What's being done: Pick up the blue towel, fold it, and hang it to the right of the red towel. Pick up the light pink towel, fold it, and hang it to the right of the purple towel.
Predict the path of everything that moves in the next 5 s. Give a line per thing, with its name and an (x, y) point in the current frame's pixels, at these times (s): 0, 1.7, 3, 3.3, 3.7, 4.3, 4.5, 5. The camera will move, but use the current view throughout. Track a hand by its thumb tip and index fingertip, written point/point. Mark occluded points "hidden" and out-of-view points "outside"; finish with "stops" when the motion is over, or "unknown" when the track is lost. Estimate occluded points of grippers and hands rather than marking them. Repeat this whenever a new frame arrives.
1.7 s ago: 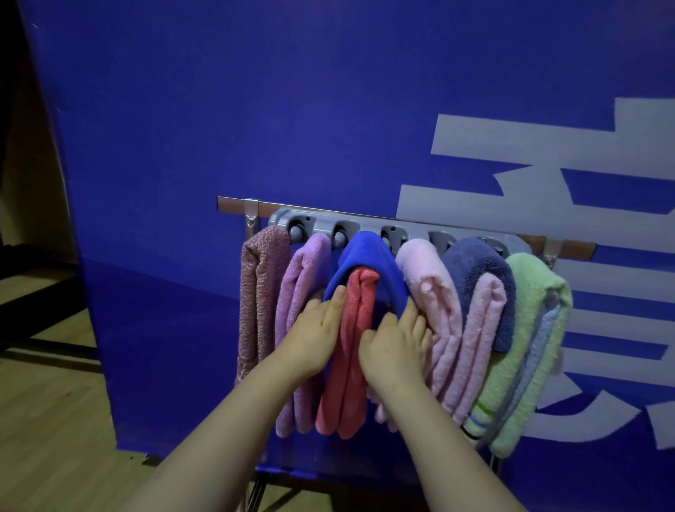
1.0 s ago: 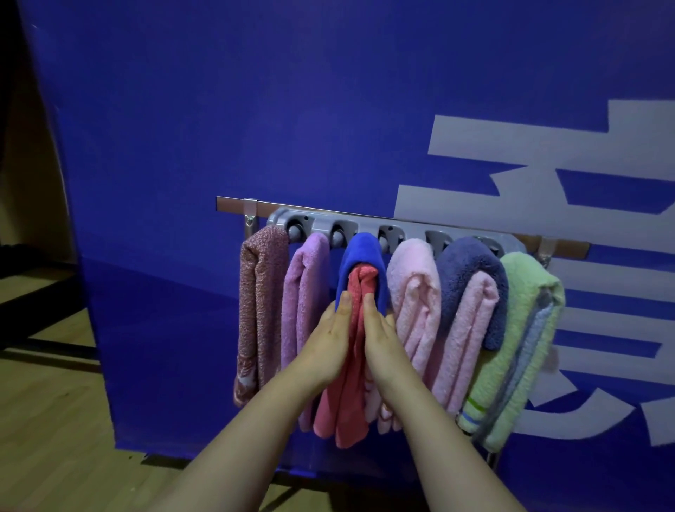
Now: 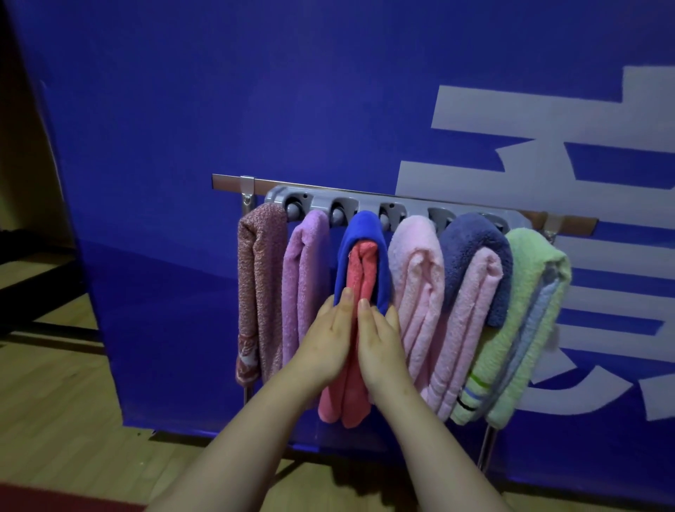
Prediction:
light pink towel: hidden outside outside outside outside (321, 503) (329, 497) (347, 466)
left hand: (351, 290)/(362, 300) outside outside outside outside (275, 472)/(285, 459) (285, 458)/(272, 443) (277, 373)/(247, 386)
right hand: (361, 299)/(348, 309) outside outside outside outside (408, 471)/(405, 462) (424, 452)/(427, 453) (448, 383)/(465, 387)

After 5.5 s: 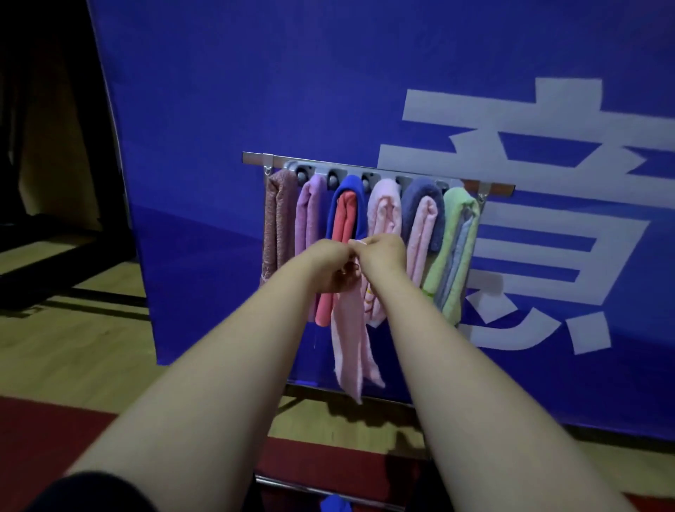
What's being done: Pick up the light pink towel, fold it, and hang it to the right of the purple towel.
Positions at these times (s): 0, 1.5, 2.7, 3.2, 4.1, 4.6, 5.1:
light pink towel: (351, 322) (351, 330) (337, 309) (343, 311) (358, 315) (337, 314) (346, 314)
left hand: (358, 260)/(361, 261) (338, 261)/(342, 273) (315, 224)/(331, 226) (356, 228)/(362, 228) (361, 249)/(360, 245) (335, 231)/(343, 234) (355, 281)/(337, 275)
right hand: (350, 244)/(352, 253) (370, 248)/(362, 253) (380, 234)/(368, 231) (357, 227)/(343, 219) (363, 239)/(354, 236) (345, 292)/(339, 283) (353, 270)/(347, 272)

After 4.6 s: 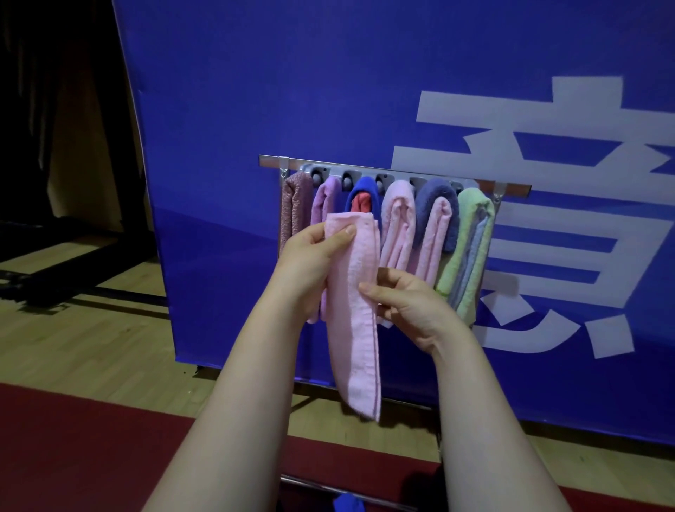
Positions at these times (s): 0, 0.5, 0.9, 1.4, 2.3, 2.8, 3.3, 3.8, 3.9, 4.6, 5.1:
light pink towel: (353, 311) (362, 313) (346, 315) (377, 297) (349, 310) (337, 257) (345, 260) (330, 221) (329, 207) (333, 175) (330, 178)
left hand: (352, 231)/(359, 234) (371, 279)/(353, 274) (353, 269)/(330, 256) (342, 246)/(351, 276) (350, 224)/(364, 252) (355, 230)/(325, 236) (343, 246)/(336, 246) (324, 206)/(343, 223) (324, 194)/(342, 209) (329, 161)/(333, 177) (311, 174)/(326, 195)
right hand: (361, 290)/(355, 281) (369, 269)/(363, 271) (365, 282)/(360, 289) (390, 260)/(379, 260) (354, 284)/(334, 282) (327, 304)/(324, 272) (351, 292)/(345, 270) (337, 249)/(332, 237) (335, 234)/(330, 223) (333, 193)/(336, 195) (334, 203)/(326, 214)

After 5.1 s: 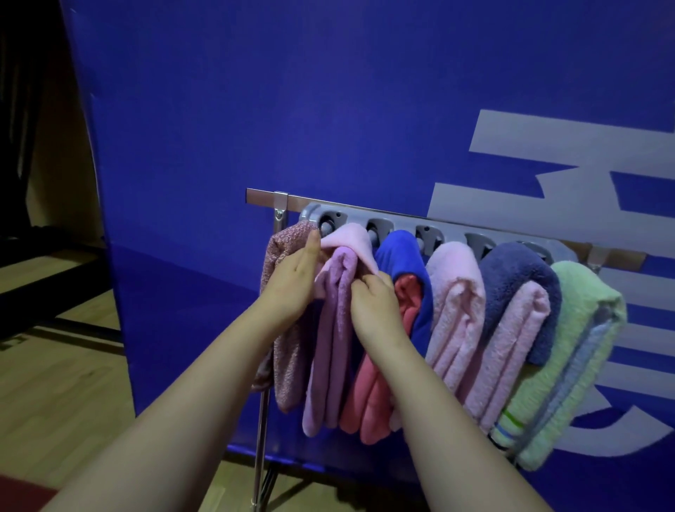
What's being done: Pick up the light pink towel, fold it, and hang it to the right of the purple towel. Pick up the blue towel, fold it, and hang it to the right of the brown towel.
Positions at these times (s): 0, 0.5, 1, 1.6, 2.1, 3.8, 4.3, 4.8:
left hand: (319, 233)/(341, 262) (315, 279)/(324, 276) (334, 253)/(342, 257) (336, 255)/(350, 266) (333, 278)/(351, 283) outside unknown
right hand: (354, 279)/(340, 288) (367, 287)/(358, 285) (342, 288)/(357, 283) (351, 285)/(359, 281) (344, 297)/(340, 291) unknown

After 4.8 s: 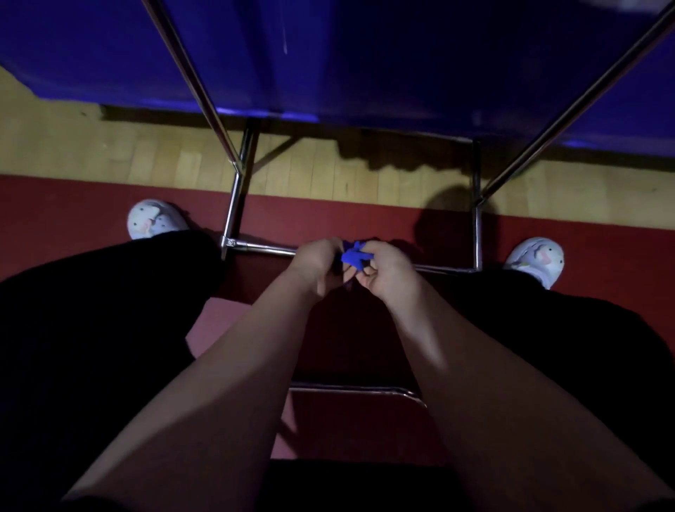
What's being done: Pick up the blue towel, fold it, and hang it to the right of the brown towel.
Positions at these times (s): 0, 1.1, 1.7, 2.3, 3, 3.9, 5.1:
blue towel with loop: (355, 259) (325, 179) (394, 255) (421, 298) (392, 296) outside hidden

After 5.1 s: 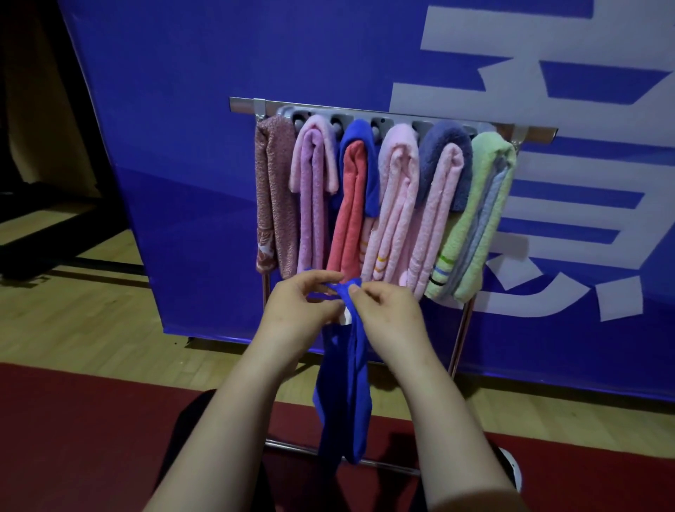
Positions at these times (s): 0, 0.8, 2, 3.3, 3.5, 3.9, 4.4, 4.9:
blue towel with loop: (344, 380) (333, 393) (369, 348) (352, 375) (350, 376) (332, 365) (360, 359) (334, 343)
left hand: (340, 308)/(345, 278) (350, 307)/(329, 294) (334, 322)/(307, 325) (342, 276)/(344, 272) (337, 277)/(339, 269) (332, 274)/(332, 257) (338, 280)/(333, 273) (327, 267)/(332, 268)
right hand: (351, 287)/(355, 312) (345, 300)/(338, 306) (409, 265)/(395, 281) (358, 279)/(362, 280) (348, 280)/(353, 284) (351, 282)/(353, 281) (371, 273)/(367, 273) (366, 274)/(369, 269)

